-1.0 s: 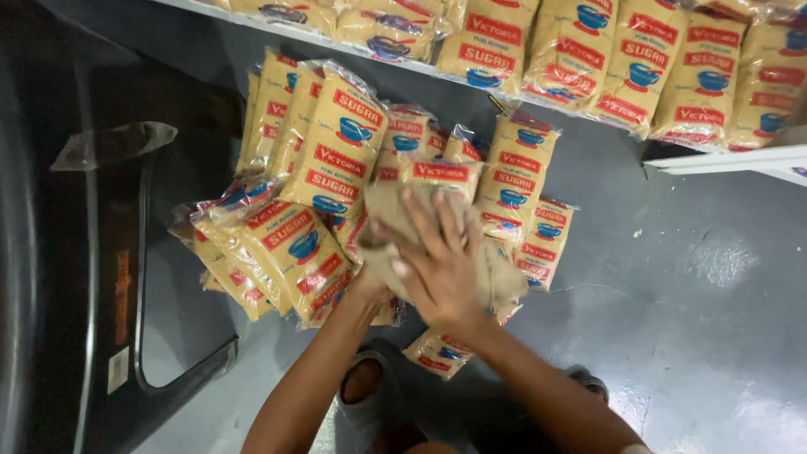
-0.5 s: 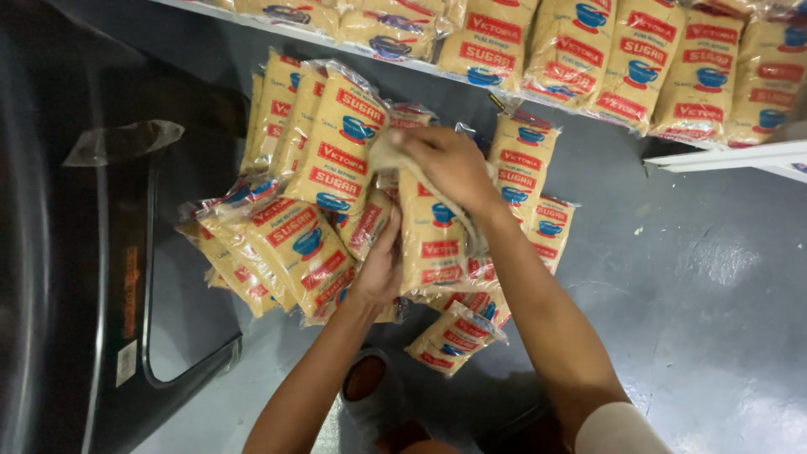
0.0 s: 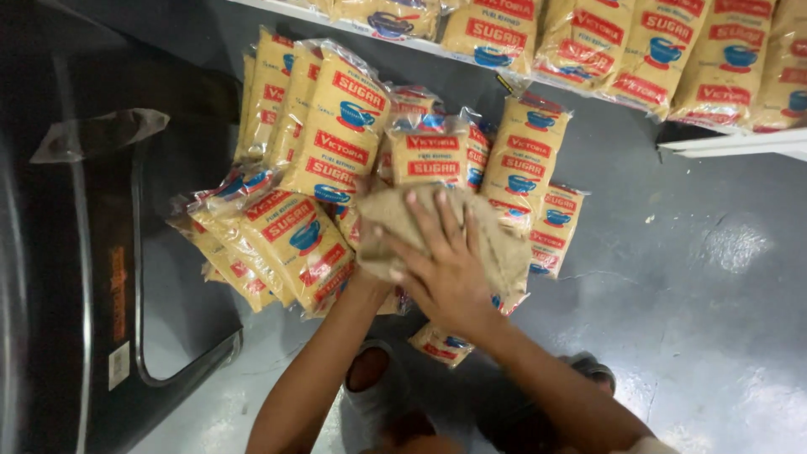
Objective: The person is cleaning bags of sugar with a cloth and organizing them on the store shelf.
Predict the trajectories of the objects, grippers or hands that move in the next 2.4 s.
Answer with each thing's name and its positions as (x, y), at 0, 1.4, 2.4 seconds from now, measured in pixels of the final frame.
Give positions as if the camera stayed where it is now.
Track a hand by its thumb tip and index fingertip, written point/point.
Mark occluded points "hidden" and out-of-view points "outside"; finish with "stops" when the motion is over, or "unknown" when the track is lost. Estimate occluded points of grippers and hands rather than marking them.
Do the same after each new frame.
beige cleaning cloth: (444, 240) (472, 241) (562, 117)
Victoria brown sugar bag: (427, 192) (415, 240) hidden
left hand: (364, 194)/(410, 184) (398, 237)/(399, 218) (460, 235)/(444, 209)
right hand: (389, 270)/(376, 229) (422, 266)/(433, 214) (554, 91)/(595, 72)

